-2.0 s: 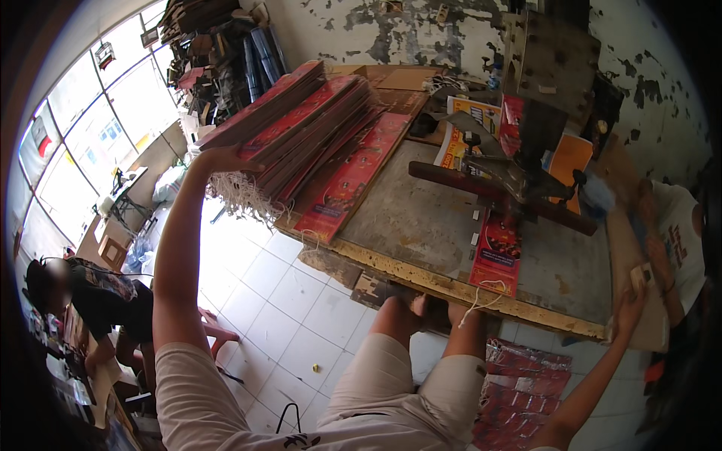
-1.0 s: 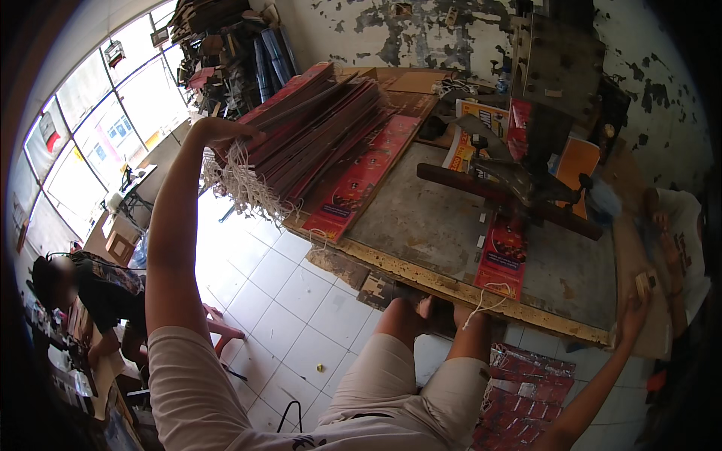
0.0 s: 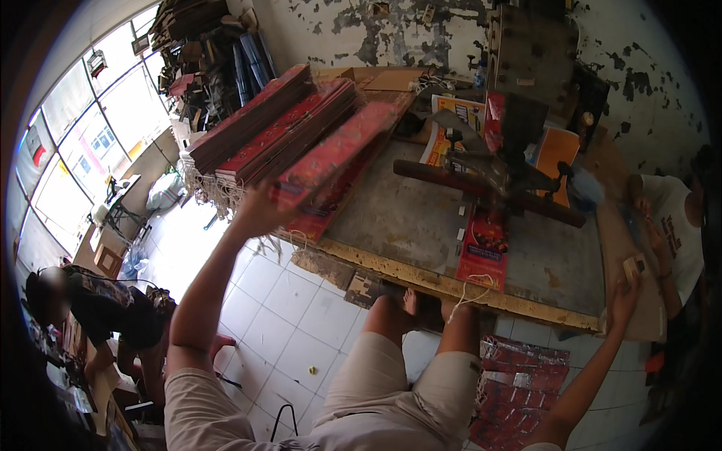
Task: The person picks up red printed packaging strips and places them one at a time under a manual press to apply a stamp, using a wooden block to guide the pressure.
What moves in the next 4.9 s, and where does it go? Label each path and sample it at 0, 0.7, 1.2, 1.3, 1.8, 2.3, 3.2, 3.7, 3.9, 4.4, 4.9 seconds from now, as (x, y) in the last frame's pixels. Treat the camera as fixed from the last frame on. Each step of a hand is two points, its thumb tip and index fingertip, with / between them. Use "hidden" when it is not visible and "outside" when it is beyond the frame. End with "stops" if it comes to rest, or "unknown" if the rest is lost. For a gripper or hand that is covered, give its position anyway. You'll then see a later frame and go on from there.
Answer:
bundle of red printed strips: (329, 156) (332, 179) (332, 179) (332, 179) (332, 179) (332, 179) (332, 179) (332, 179) (332, 179) (314, 240) (318, 222)
bundle of red printed strips: hidden (285, 123) (286, 123) (282, 125) (281, 124) (282, 113) (269, 169) (345, 199) (364, 202) (414, 226) (453, 213)
left hand: (295, 214)/(273, 184) (233, 165)/(222, 153) (247, 179)/(236, 156) (242, 179)/(232, 157) (242, 171)/(235, 160) (243, 130)/(247, 135) (218, 228)/(268, 229) (328, 294)/(318, 256) (342, 319)/(339, 270) (323, 266)/(279, 230) (337, 226)/(294, 198)
right hand: (623, 279)/(636, 270) (625, 278)/(638, 268) (629, 278)/(641, 269) (625, 278)/(637, 268) (627, 279)/(640, 268) (628, 282)/(641, 271) (344, 258)/(351, 224) (335, 199)/(333, 196) (367, 216)/(367, 206) (404, 303)/(411, 267) (433, 344)/(459, 291)

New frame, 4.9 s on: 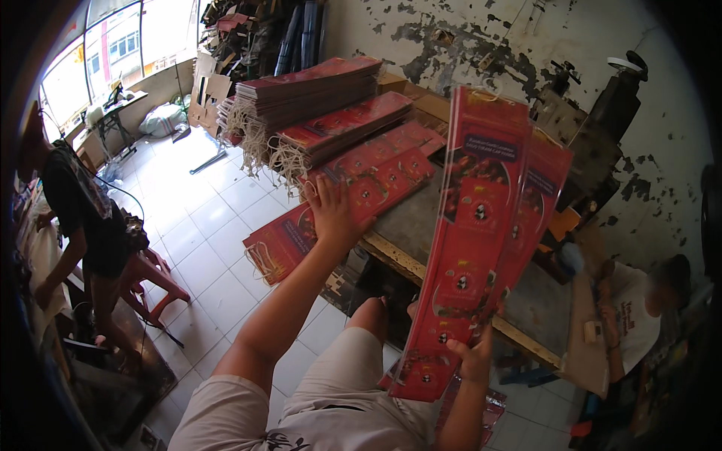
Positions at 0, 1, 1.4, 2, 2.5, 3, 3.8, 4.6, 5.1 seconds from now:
bundle of red printed strips: (344, 209) (291, 245) (291, 245) (291, 245) (291, 245) (291, 245) (291, 245) (291, 245) hidden
bundle of red printed strips: (479, 242) (346, 304) (352, 174) (367, 192) (363, 181) (371, 172) (366, 186) (360, 200) (368, 192)
left hand: (369, 219)/(340, 178) (244, 279)/(232, 233) (254, 236)/(260, 230) (288, 174)/(274, 161) (323, 131)/(326, 118) (291, 194)/(286, 179) (309, 189)/(307, 180) (277, 180)/(288, 188) (315, 262)/(313, 226)
right hand: (449, 343)/(474, 304) (474, 365)/(462, 330) (451, 121)/(430, 97) (364, 197)/(390, 172) (361, 183)/(400, 171) (375, 172)/(398, 166) (370, 185)/(402, 169) (367, 182)/(388, 160) (369, 177)/(380, 163)

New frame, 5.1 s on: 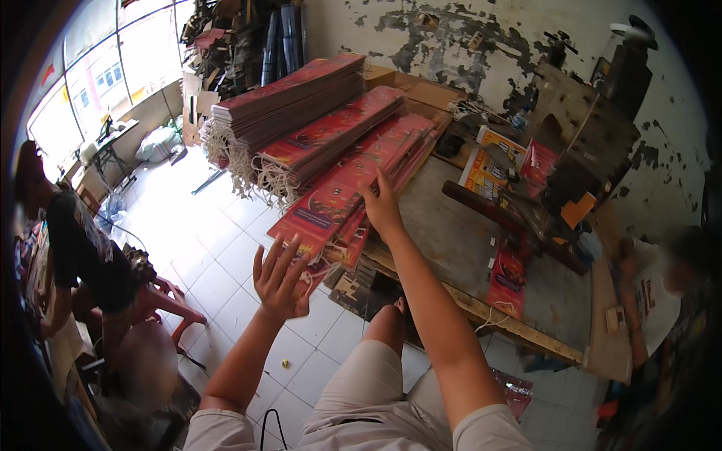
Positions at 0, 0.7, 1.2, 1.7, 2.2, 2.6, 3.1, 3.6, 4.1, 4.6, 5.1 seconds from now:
wooden block: (615, 319) (615, 319) (618, 315) (616, 316) (544, 304) (523, 267) (523, 259) (523, 257) (529, 291) (615, 321) (613, 321)
red printed packaging strip: (513, 262) (513, 262) (513, 262) (514, 262) (509, 253) (511, 246) (507, 253) (509, 253) (501, 260) stops
red printed packaging strip: (347, 184) (352, 165) stops
bundle of red printed strips: (363, 201) (376, 180) stops
left hand: (311, 291)/(305, 251) (413, 311)/(407, 307) (494, 339)/(504, 306) (499, 343)/(505, 307) (497, 344)/(502, 307) (498, 344)/(504, 307) (498, 348)/(504, 311) (499, 349)/(504, 312) (458, 344)/(468, 317) (428, 313)/(423, 293) (425, 313)/(418, 294)
right hand: (362, 185)/(372, 167) (602, 339)/(613, 331) (606, 334)/(616, 323) (606, 326)/(614, 317) (517, 344)/(525, 324) (505, 286)/(510, 270) (507, 287)/(513, 273) (508, 286)/(517, 273) (518, 327)/(531, 312) (608, 332)/(614, 326) (607, 336)/(616, 327)

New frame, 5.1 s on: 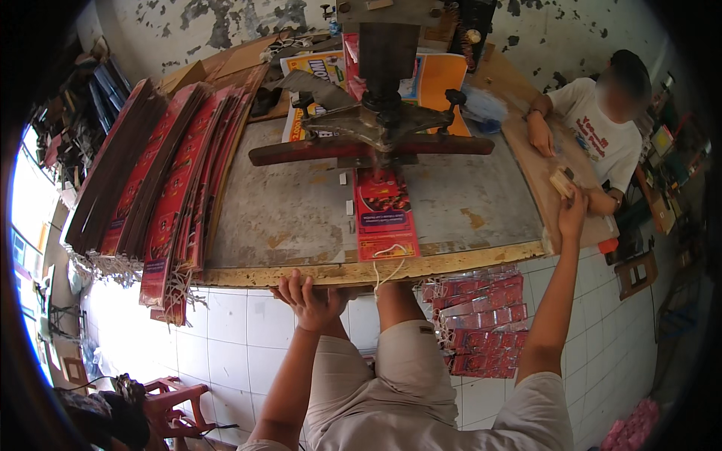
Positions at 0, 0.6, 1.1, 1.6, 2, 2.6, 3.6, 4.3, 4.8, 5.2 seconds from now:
red printed packaging strip: (381, 187) (381, 184) (380, 172) (537, 264) (603, 344) hidden hidden hidden hidden hidden
red printed packaging strip: (177, 189) (177, 189) (177, 189) (177, 189) (178, 197) (198, 226) (422, 281) (398, 285) stops
left hand: (331, 286)/(306, 276) (331, 286)/(311, 274) (333, 280)/(317, 268) (263, 307)/(252, 293) (177, 301)/(161, 271) (241, 351)/(228, 351) (392, 283)/(385, 251) (368, 280)/(362, 244) stops
right hand: (565, 197)/(571, 184) (396, 262)/(395, 226) (387, 273)/(385, 230) (633, 333)/(635, 324) (661, 362)/(667, 352) (378, 346)/(372, 343) (448, 342)/(455, 295) (418, 271)/(420, 239) stops

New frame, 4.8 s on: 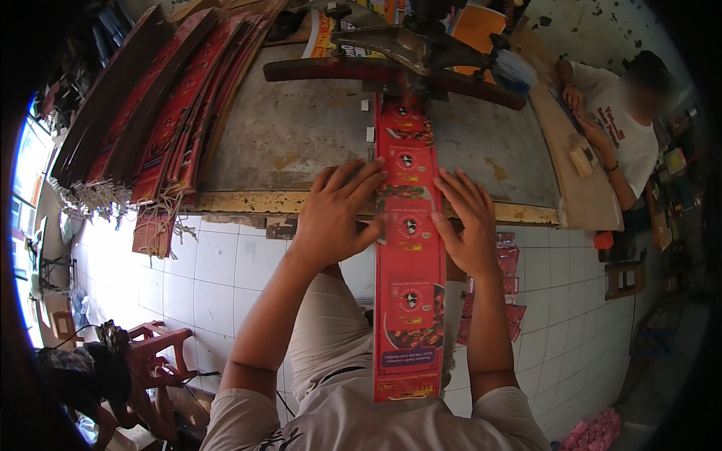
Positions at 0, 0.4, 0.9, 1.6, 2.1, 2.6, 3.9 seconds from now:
wooden block: (582, 159) (582, 159) (583, 161) (493, 188) (404, 129) (405, 126) (582, 163)
left hand: (381, 216)/(381, 173) (381, 217)/(382, 173) (383, 217)/(381, 174) (382, 215)/(381, 176) (385, 214)/(381, 174) (381, 220)/(379, 178) (355, 241)/(347, 208)
right hand: (433, 213)/(438, 180) (433, 215)/(439, 181) (572, 170)/(580, 156) (497, 228)/(499, 199) (412, 151)/(405, 125) (412, 149)/(417, 125) (577, 176)/(584, 167)

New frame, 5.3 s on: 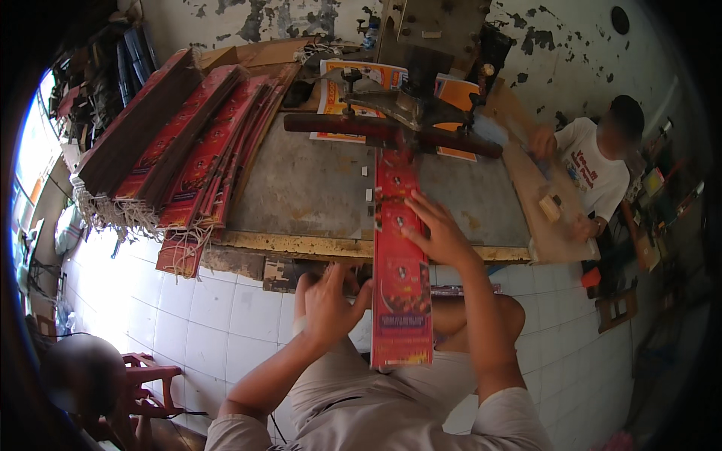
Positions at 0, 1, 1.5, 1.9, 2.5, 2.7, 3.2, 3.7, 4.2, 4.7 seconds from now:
wooden block: (551, 207) (551, 207) (551, 207) (551, 207) (551, 207) (551, 207) (553, 206) (415, 226) (394, 188) (399, 189)
red printed packaging strip: (400, 225) (395, 243) (397, 242) (397, 243) (397, 244) (397, 244) (402, 240) (394, 237) (398, 239) (399, 242)
left hand: (372, 286)/(359, 267) (373, 279)/(373, 241) (374, 278)/(372, 239) (374, 271)/(373, 228) stops
right hand: (405, 234)/(411, 201) (409, 254)/(416, 218) (466, 226)/(472, 206) (423, 251)/(423, 218) (425, 250)/(425, 217) (494, 214)/(498, 196) (549, 214)/(552, 201) (428, 264)/(420, 238) (397, 209)/(392, 190) (401, 209)/(407, 190)

